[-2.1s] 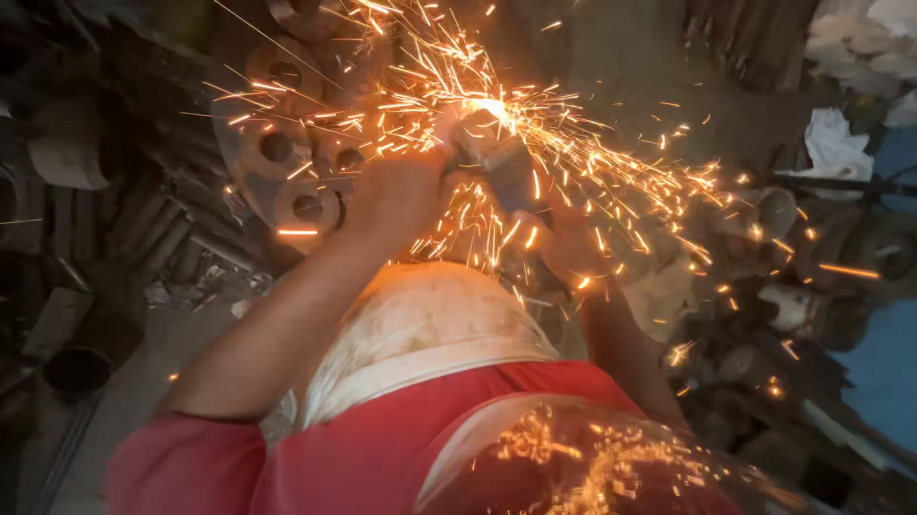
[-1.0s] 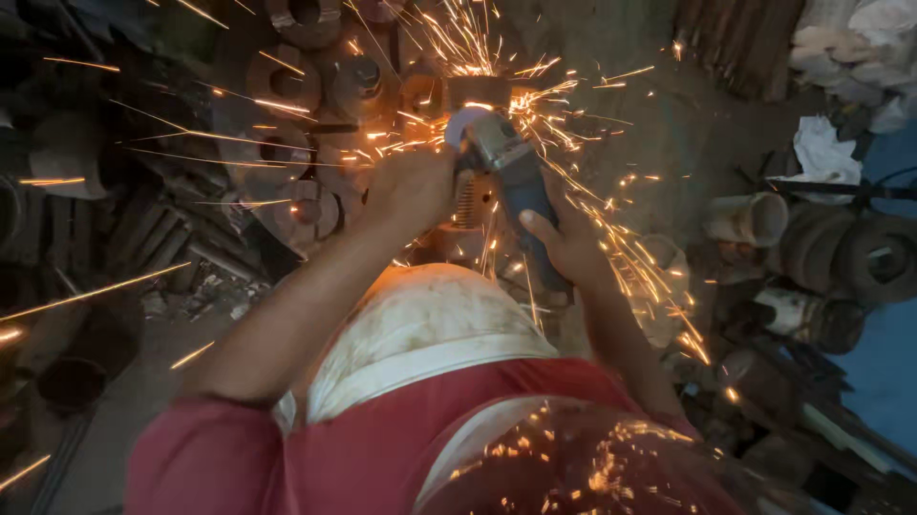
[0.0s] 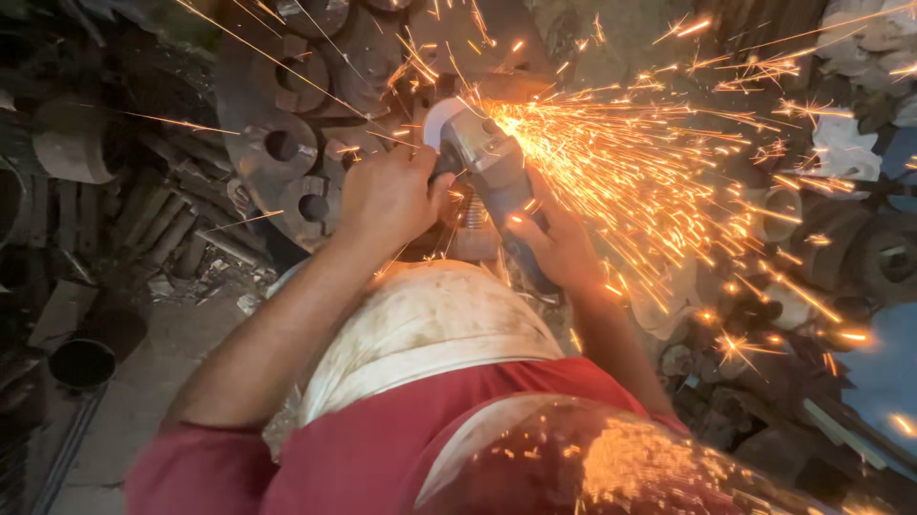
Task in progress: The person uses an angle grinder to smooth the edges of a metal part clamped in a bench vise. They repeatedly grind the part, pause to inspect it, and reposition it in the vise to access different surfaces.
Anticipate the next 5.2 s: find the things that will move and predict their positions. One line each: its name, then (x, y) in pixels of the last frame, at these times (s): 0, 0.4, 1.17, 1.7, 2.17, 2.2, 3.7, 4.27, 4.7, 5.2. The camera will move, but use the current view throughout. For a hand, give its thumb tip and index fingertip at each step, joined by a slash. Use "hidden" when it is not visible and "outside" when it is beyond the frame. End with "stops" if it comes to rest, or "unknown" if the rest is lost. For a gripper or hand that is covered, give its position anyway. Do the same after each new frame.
blue angle grinder: (502, 182) (530, 181) (538, 181) (548, 181) (558, 183) (555, 184) (561, 188) (560, 187) (559, 184) (550, 182)
left hand: (451, 180)/(425, 167) (483, 178)/(456, 160) (489, 178)/(463, 170) (502, 181)/(478, 170) (511, 178)/(489, 166) (510, 177)/(489, 166) (517, 180)/(494, 164) (511, 182)/(489, 170) (512, 178)/(488, 168) (507, 174)/(485, 164)
right hand: (515, 223)/(532, 170) (541, 218)/(560, 168) (551, 219)/(570, 172) (565, 227)/(581, 180) (567, 224)/(587, 178) (566, 224)/(587, 180) (572, 238)/(594, 191) (570, 237)/(594, 192) (573, 234)/(594, 192) (567, 234)/(586, 191)

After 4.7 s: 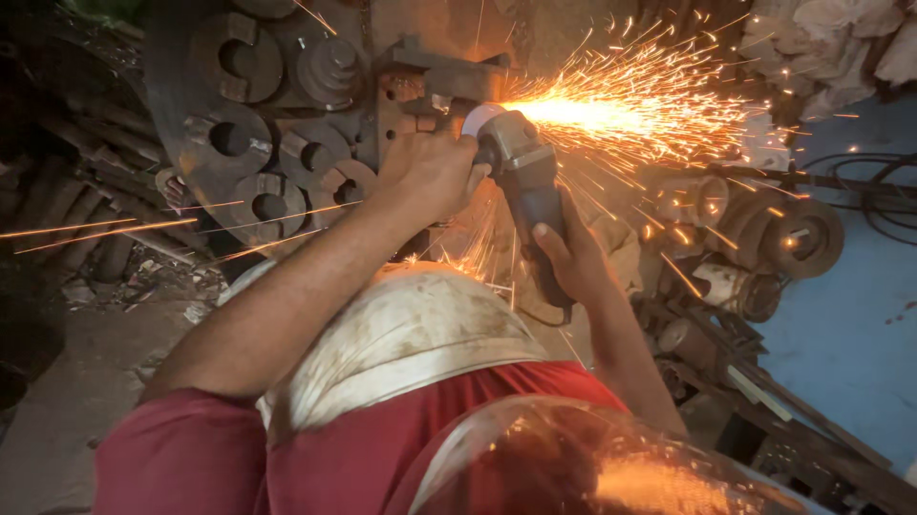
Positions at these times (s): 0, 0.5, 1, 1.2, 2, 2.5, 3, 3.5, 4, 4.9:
blue angle grinder: (529, 182) (520, 179) (503, 176) (520, 181) (514, 185) (517, 186) (514, 186) (507, 182) (516, 182) (535, 203)
left hand: (484, 176)/(458, 165) (479, 172)/(455, 161) (458, 171)/(434, 165) (478, 178)/(452, 165) (471, 178)/(447, 168) (477, 177)/(454, 166) (465, 177)/(440, 165) (458, 176)/(435, 161) (471, 173)/(448, 165) (491, 187)/(463, 175)
right hand: (542, 230)/(561, 188) (536, 230)/(552, 187) (521, 232)/(538, 189) (531, 225)/(552, 181) (529, 235)/(545, 193) (531, 238)/(549, 193) (527, 233)/(546, 186) (519, 227)/(543, 179) (531, 235)/(549, 190) (546, 277)/(558, 236)

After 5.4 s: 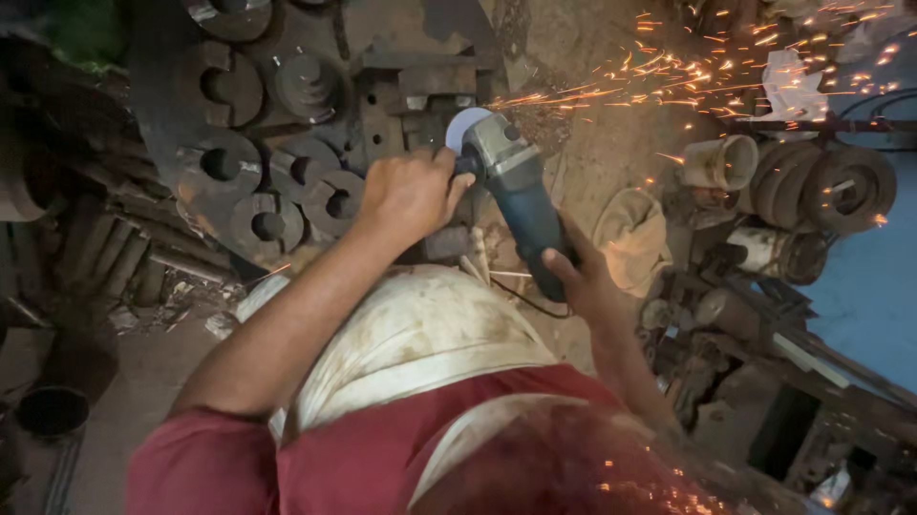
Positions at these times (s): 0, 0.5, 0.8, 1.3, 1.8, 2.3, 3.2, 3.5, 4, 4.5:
left hand: (470, 181)/(442, 169) (469, 174)/(445, 162) (469, 173)/(442, 164) (469, 172)/(444, 164) (467, 171)/(441, 162) (471, 170)/(443, 161) (476, 167)/(449, 153) (473, 164)/(446, 150) (475, 170)/(449, 155) (466, 171)/(439, 162)
right hand: (548, 255)/(554, 215) (544, 247)/(543, 204) (542, 246)/(543, 203) (542, 246)/(542, 202) (541, 244)/(542, 200) (543, 244)/(544, 197) (548, 242)/(549, 197) (546, 237)/(552, 193) (549, 244)/(558, 210) (542, 243)/(539, 198)

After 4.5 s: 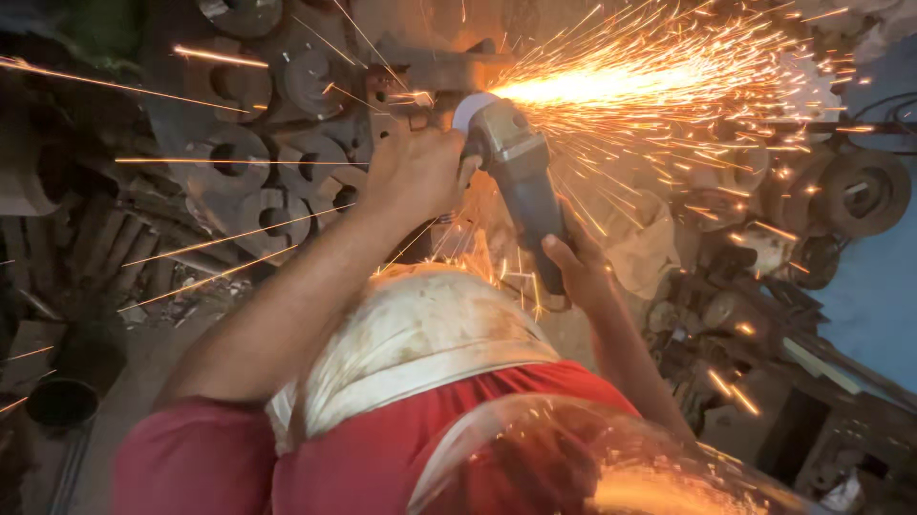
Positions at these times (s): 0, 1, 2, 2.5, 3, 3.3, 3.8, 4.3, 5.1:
blue angle grinder: (523, 172) (522, 175) (521, 173) (526, 172) (533, 181) (524, 174) (521, 170) (528, 170) (542, 193)
left hand: (473, 168)/(445, 159) (474, 166)/(451, 156) (477, 166)/(451, 153) (482, 159)/(456, 145) (484, 179)/(460, 162) (477, 167)/(455, 159) (474, 165)/(447, 161) (484, 168)/(457, 166) (496, 186)/(470, 173)
right hand: (548, 241)/(545, 196) (544, 241)/(550, 196) (544, 244)/(548, 200) (544, 233)/(555, 194) (558, 249)/(568, 216) (553, 237)/(555, 198) (555, 235)/(551, 196) (568, 236)/(567, 201) (560, 261)/(578, 225)

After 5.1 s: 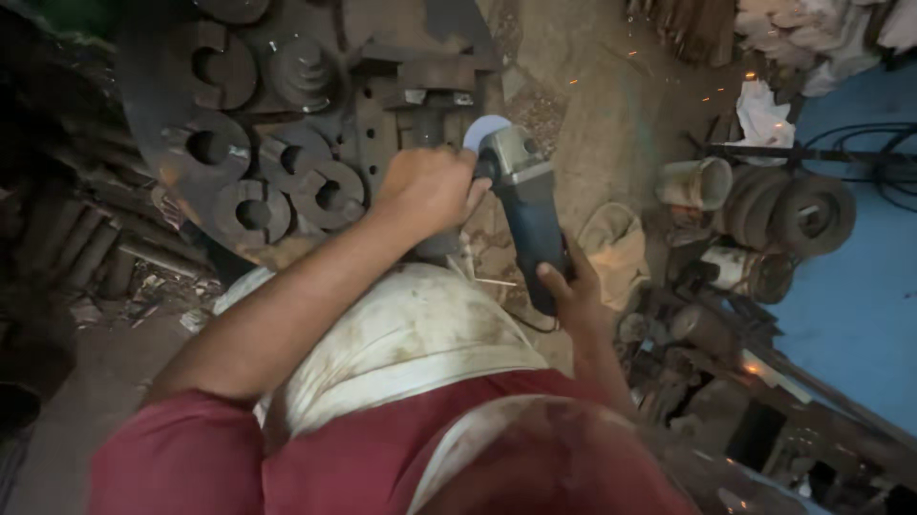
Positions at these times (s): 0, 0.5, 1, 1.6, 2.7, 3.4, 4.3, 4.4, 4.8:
blue angle grinder: (527, 199) (504, 178) (507, 178) (495, 174) (514, 173) (510, 173) (505, 182) stops
left hand: (483, 189)/(458, 174) (458, 168)/(432, 159) (462, 168)/(434, 162) (452, 165)/(428, 156) (470, 158)/(443, 148) (461, 162)/(442, 145) (460, 167)/(435, 151) stops
right hand: (542, 267)/(560, 232) (525, 241)/(526, 202) (531, 238)/(535, 201) (524, 241)/(526, 206) (533, 227)/(543, 190) (535, 233)/(543, 197) (528, 243)/(532, 205) (528, 242)/(533, 209) (527, 244)/(525, 207)

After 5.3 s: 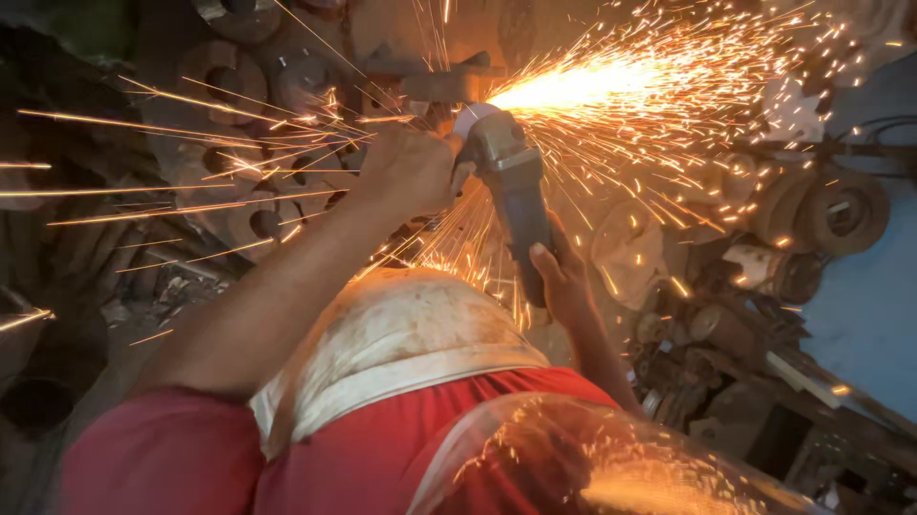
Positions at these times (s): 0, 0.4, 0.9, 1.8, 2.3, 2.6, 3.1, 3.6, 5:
blue angle grinder: (513, 185) (530, 200) (519, 184) (521, 185) (523, 184) (503, 186) (500, 186) (511, 185) (500, 187)
left hand: (467, 172)/(446, 157) (484, 186)/(463, 172) (474, 171)/(451, 164) (474, 175)/(449, 166) (478, 171)/(452, 159) (453, 174)/(441, 158) (451, 179)/(429, 168) (458, 176)/(437, 168) (449, 180)/(427, 163)
right hand: (536, 250)/(536, 210) (553, 260)/(560, 226) (546, 248)/(545, 211) (554, 246)/(545, 214) (555, 245)/(550, 209) (538, 251)/(532, 215) (539, 250)/(546, 215) (547, 243)/(550, 213) (532, 249)/(540, 214)

